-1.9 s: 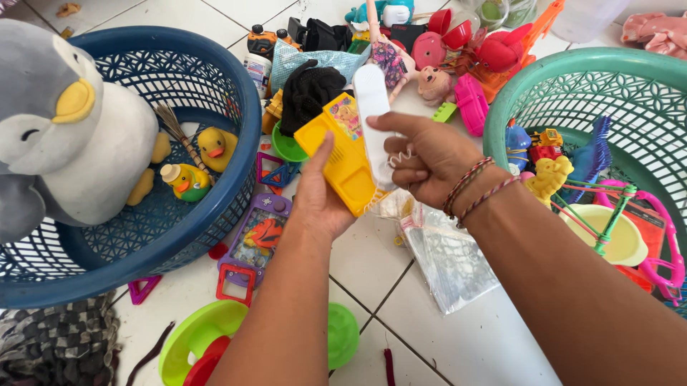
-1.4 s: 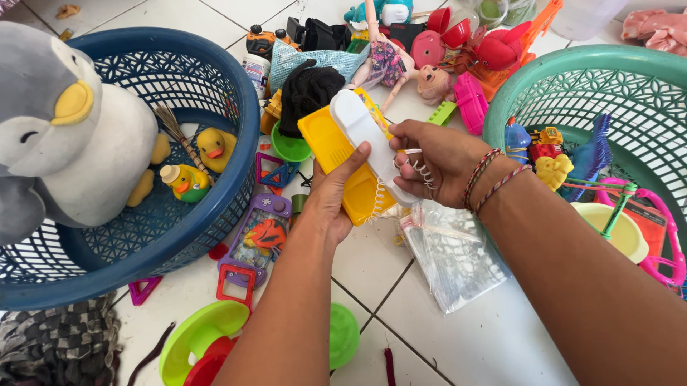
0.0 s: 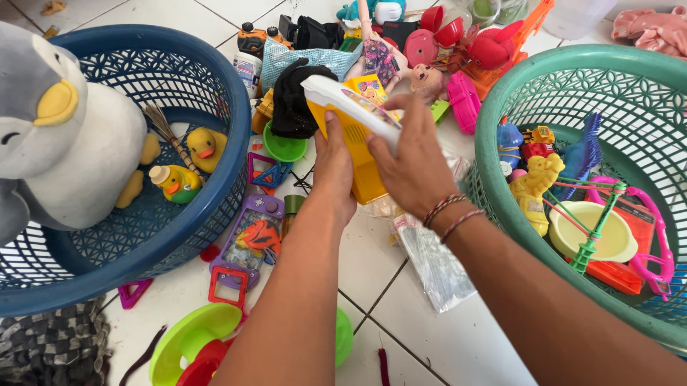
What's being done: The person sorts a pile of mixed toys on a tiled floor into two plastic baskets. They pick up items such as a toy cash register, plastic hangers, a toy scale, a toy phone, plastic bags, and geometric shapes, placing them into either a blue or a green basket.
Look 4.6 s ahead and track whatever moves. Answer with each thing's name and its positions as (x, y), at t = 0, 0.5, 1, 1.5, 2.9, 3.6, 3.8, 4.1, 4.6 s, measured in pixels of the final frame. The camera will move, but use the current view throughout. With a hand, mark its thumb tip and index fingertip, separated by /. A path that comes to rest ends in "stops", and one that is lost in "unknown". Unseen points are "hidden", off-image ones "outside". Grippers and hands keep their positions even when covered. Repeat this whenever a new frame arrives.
yellow toy phone with white handset: (356, 134) (345, 117) (322, 103) (324, 103) outside (664, 168) (641, 167) (626, 188) (626, 188)
left hand: (326, 117)/(335, 117) (356, 105)/(335, 107) (293, 82)/(314, 80) (294, 86)/(313, 87) outside/(665, 129) (670, 180)/(640, 175) (670, 181)/(642, 171) (619, 92)/(606, 80) (370, 183)/(358, 187)
right hand: (373, 136)/(389, 102) (352, 166)/(371, 110) (394, 153)/(382, 155) (441, 92)/(417, 108) outside (678, 167)/(668, 186) (663, 180)/(664, 196) outside (399, 175)/(423, 151)

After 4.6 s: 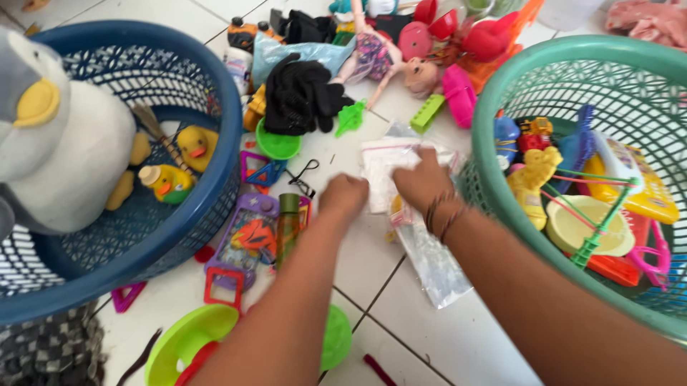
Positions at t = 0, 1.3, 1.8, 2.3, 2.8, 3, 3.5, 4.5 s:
white pack of plastic bags with red label: (386, 169) (376, 176) (376, 189) (349, 175) (365, 160) (362, 167) (335, 194) (328, 181)
clear plastic bag pack: (438, 263) (438, 263) (438, 263) (438, 263) (438, 263) (438, 263) (433, 267) (361, 160)
left hand: (366, 182)/(355, 186) (366, 152)/(368, 152) (366, 156)/(363, 152) (324, 148)/(348, 154) (347, 137)/(353, 141) (327, 145)/(346, 152) (330, 192)/(329, 177) (298, 170)/(302, 159)
right hand: (396, 173)/(420, 148) (399, 145)/(403, 128) (417, 116)/(412, 117) (385, 159)/(371, 156) (375, 154)/(405, 124) (390, 158)/(402, 131) (413, 264)/(439, 191) (405, 226)/(458, 201)

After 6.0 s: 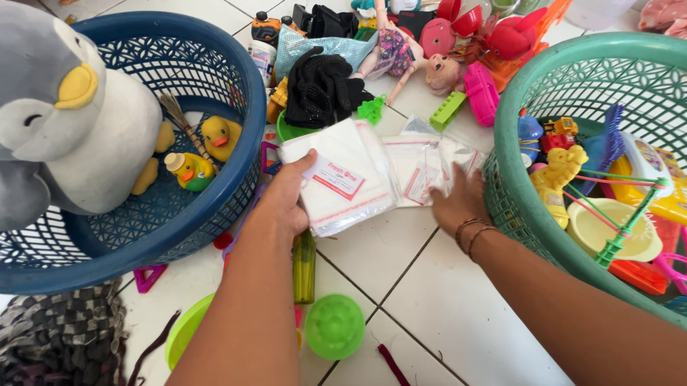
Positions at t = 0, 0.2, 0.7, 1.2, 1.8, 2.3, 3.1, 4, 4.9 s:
white pack of plastic bags with red label: (338, 177) (345, 183) (363, 195) (331, 193) (332, 192) (349, 201) (337, 192) (349, 156) (366, 161)
second labelled pack of plastic bags: (424, 169) (424, 169) (430, 163) (395, 164) (418, 160) (376, 95) (371, 127) (436, 75) hidden
green plastic basket: (601, 172) (613, 172) (584, 167) stops
left hand: (314, 150)/(325, 154) (326, 154)/(338, 158) (342, 166)/(350, 173) (305, 167)/(317, 172) (303, 164)/(316, 169) (278, 133)/(332, 137) (320, 126)/(338, 136) (315, 124)/(316, 116) (350, 129)/(339, 125)
right hand: (431, 190)/(457, 159) (470, 179)/(488, 160) (439, 187)/(474, 187) (426, 169)/(431, 176) (445, 151)/(448, 148) (399, 115)/(406, 98) (416, 111)/(405, 102) (488, 60)/(488, 57) (376, 149)/(381, 129)

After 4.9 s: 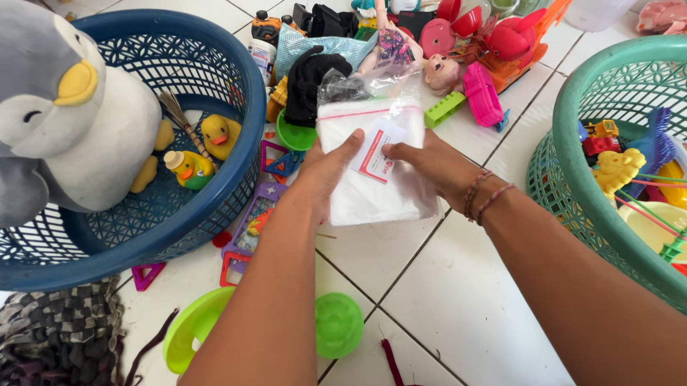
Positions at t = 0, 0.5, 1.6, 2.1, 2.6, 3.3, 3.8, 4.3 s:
white pack of plastic bags with red label: (374, 161) (389, 146) (182, 69) (79, 183) (44, 216) (27, 243) stops
left hand: (359, 129)/(347, 125) (372, 126)/(359, 119) (115, 132)/(108, 107) outside outside outside (280, 104)/(286, 93) (310, 134)/(320, 130)
right hand: (386, 149)/(390, 129) (398, 146)/(408, 99) (155, 94)/(140, 10) (68, 209)/(32, 154) (82, 255)/(41, 225) (107, 140)/(84, 132) (349, 155)/(343, 143) (260, 363)/(224, 322)

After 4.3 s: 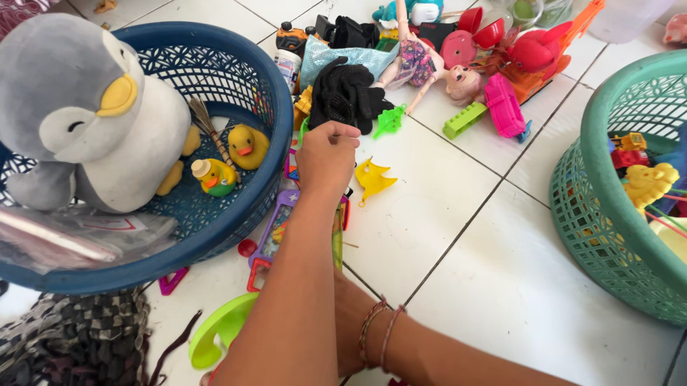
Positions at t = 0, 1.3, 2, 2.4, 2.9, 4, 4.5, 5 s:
round green jelly mould: (361, 335) (361, 335) (361, 335) (361, 335) (361, 335) (375, 292) (409, 232) (402, 155)
yellow, red and green spiral tower toy: (220, 330) (212, 340) (333, 229) (401, 202) (475, 152) stops
olive green bottle: (338, 241) (338, 241) (338, 241) (433, 172) (457, 127) stops
magenta triangle tile: (172, 281) (172, 281) (172, 281) (172, 281) (157, 289) (319, 227) (360, 215) (389, 225)
red square frame tile: (259, 274) (259, 274) (336, 214) hidden hidden hidden hidden hidden
left hand: (344, 139)/(354, 136) (229, 318)/(180, 330) (362, 218)/(322, 223) (366, 195)/(351, 193) (211, 276)/(147, 277) (331, 243)/(319, 232) (384, 225)/(383, 222) (369, 147)/(381, 148)
right hand: (292, 363)/(259, 320) (289, 284)/(286, 255) (374, 202)/(358, 205) (422, 143)/(418, 148) (266, 279)/(250, 257) (380, 291)/(362, 269) (416, 227)/(419, 210) (428, 153)/(424, 143)

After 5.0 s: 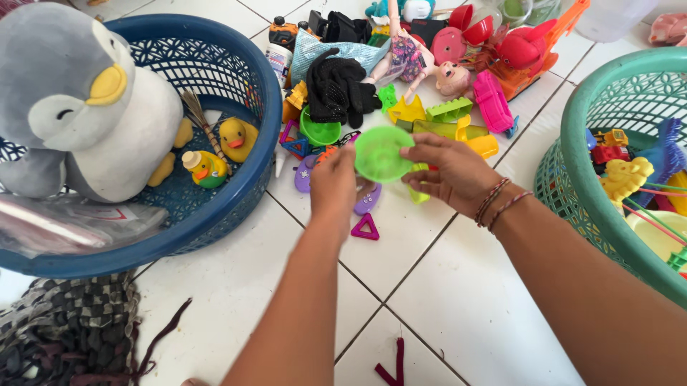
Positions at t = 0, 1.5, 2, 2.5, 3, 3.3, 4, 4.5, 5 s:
round green jelly mould: (383, 154) (655, 75) outside outside outside outside stops
yellow, red and green spiral tower toy: (456, 150) (456, 150) (456, 150) (456, 150) (456, 150) (454, 153) (408, 106) (390, 102) (404, 96)
left hand: (350, 146)/(363, 147) (597, 47)/(606, 49) outside outside (457, 120)/(456, 117) (366, 167)/(366, 162) (338, 99)/(368, 123) (362, 111)/(367, 104) (388, 108)/(402, 116)
right hand: (406, 152)/(404, 142) (663, 106)/(641, 109) outside (677, 266)/(673, 235) (559, 111)/(556, 98) (433, 164)/(467, 141) (421, 135)/(414, 119) (449, 105)/(464, 82) (468, 80)/(451, 84)

